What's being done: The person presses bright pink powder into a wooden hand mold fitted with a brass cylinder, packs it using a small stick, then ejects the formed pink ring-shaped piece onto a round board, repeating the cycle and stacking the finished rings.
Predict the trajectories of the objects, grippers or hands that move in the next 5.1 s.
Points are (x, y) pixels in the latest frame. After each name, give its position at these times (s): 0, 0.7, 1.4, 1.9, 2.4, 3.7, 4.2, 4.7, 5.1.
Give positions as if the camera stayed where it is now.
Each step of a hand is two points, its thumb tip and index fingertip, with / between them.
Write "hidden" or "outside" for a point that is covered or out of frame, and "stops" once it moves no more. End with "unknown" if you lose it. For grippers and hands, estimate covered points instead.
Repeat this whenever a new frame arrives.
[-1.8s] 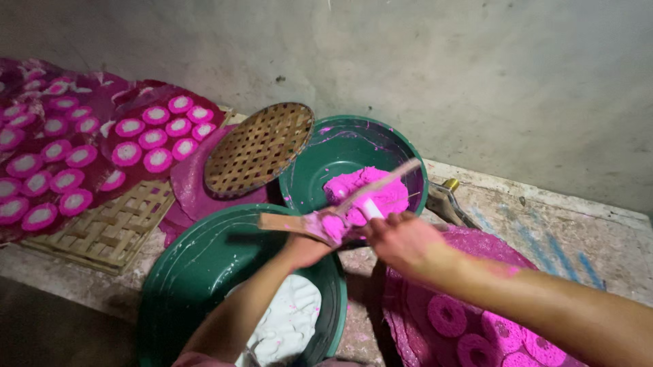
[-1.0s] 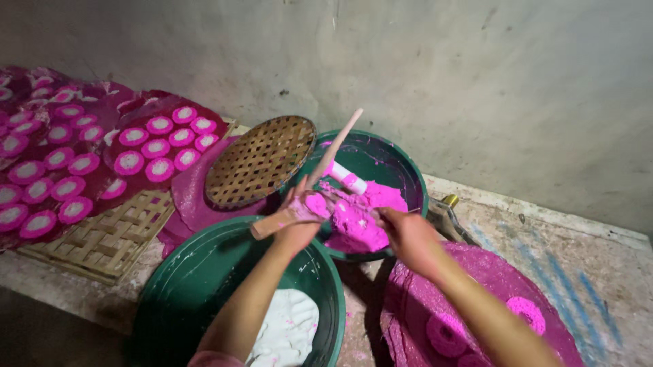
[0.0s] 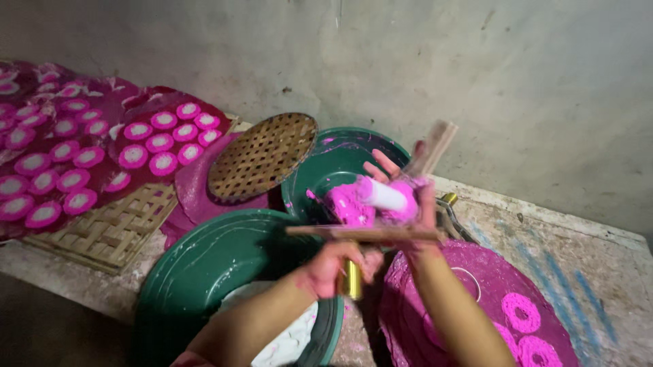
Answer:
wooden mold handle with brass cylinder: (357, 236) (407, 312) (574, 358) (561, 357) (553, 362) (439, 341) (418, 332) (537, 360) outside
wooden press handle with white plunger: (408, 190) (454, 336) outside outside outside (463, 332) (440, 328) outside outside
small flat wooden stick: (349, 209) (341, 220) stops
thin white guide ring: (462, 284) (462, 284) (462, 284) (462, 284) (428, 343) (425, 350) (425, 350) (427, 347) (432, 318)
round pink board: (474, 311) (474, 311) (449, 327) (461, 342) (473, 342) stops
left hand: (358, 252)/(371, 255) (429, 353)/(441, 329) (401, 274)/(380, 249) (409, 366)/(418, 321) outside/(417, 360) (380, 264)/(391, 274) (364, 258)/(377, 268) outside/(420, 306) (423, 345)/(423, 283)
right hand: (429, 185)/(396, 161) outside/(486, 296) outside outside outside (490, 358)/outside (465, 356)/outside outside outside

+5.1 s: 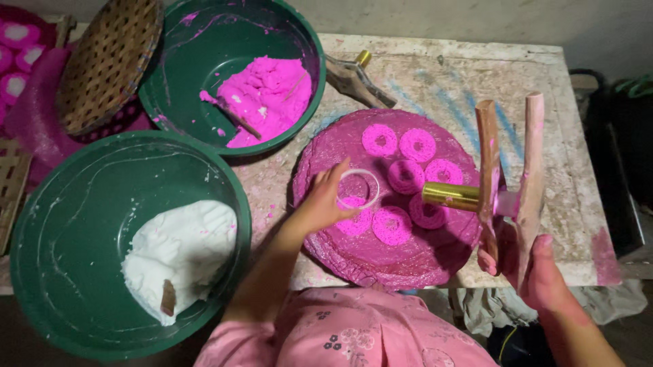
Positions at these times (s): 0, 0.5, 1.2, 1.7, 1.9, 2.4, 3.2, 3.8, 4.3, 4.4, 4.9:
wooden mold handle with brass cylinder: (486, 199) (474, 202) (359, 173) (368, 167) (356, 168) (382, 155) (473, 179) (311, 272) (241, 276) (158, 229) (178, 120)
wooden press handle with white plunger: (527, 202) (516, 206) (375, 157) (385, 152) (369, 153) (401, 143) (495, 180) (372, 286) (336, 298) (323, 273) (173, 54)
small flat wooden stick: (236, 116) (236, 116) (236, 116) (236, 116) (236, 116) (236, 116) (236, 116) (236, 116) (236, 116) (236, 116) (261, 118)
thin white guide ring: (357, 189) (366, 180) (367, 181) (367, 181) (367, 181) (367, 181) (342, 142) stops
left hand: (357, 214)/(346, 158) (367, 172)/(357, 139) (289, 118)/(313, 131) (307, 114)/(326, 128) (291, 112)/(310, 128) (320, 118)/(348, 120) (351, 162)/(326, 110) (367, 299)/(392, 277) (232, 290)/(248, 267) (198, 272)/(226, 249) (204, 121)/(205, 120)
right hand: (553, 237)/(479, 230) (542, 240)/(478, 239) (397, 170)/(404, 187) (404, 163)/(417, 170) (387, 167)/(399, 176) (424, 157)/(436, 158) (507, 218)/(472, 225) (412, 295)/(429, 231) (347, 319)/(366, 287) (345, 278)/(361, 244) (230, 94)/(220, 71)

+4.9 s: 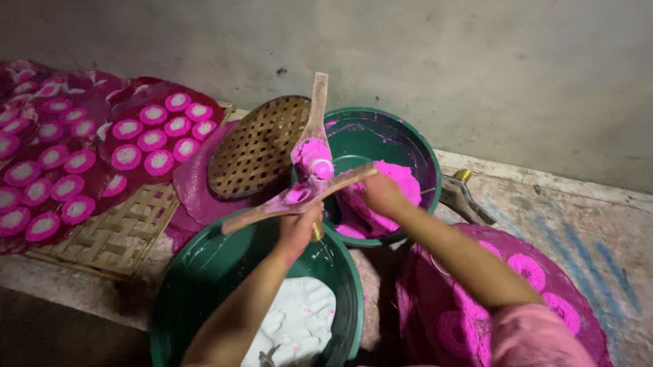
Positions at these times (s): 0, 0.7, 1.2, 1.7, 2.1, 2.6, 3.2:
wooden mold handle with brass cylinder: (299, 199) (324, 202) (318, 191) (345, 218) (324, 188) (330, 182) (366, 218)
wooden press handle with white plunger: (313, 149) (336, 159) (332, 149) (379, 187) (335, 142) (337, 134) (418, 167)
small flat wooden stick: (366, 211) (383, 214) (391, 225) (378, 208) (366, 192) (369, 201) (355, 182)
left hand: (319, 204)/(319, 203) (349, 200)/(346, 185) (340, 190)/(325, 172) (364, 222)/(366, 202) (338, 186)/(330, 174) (342, 180)/(325, 157) (372, 236)/(383, 232)
right hand: (349, 187)/(345, 168) (397, 234)/(399, 230) (432, 232)/(421, 229) (386, 229)/(366, 209) (399, 217)/(380, 188) (379, 217)/(375, 197) (441, 169)/(404, 145)

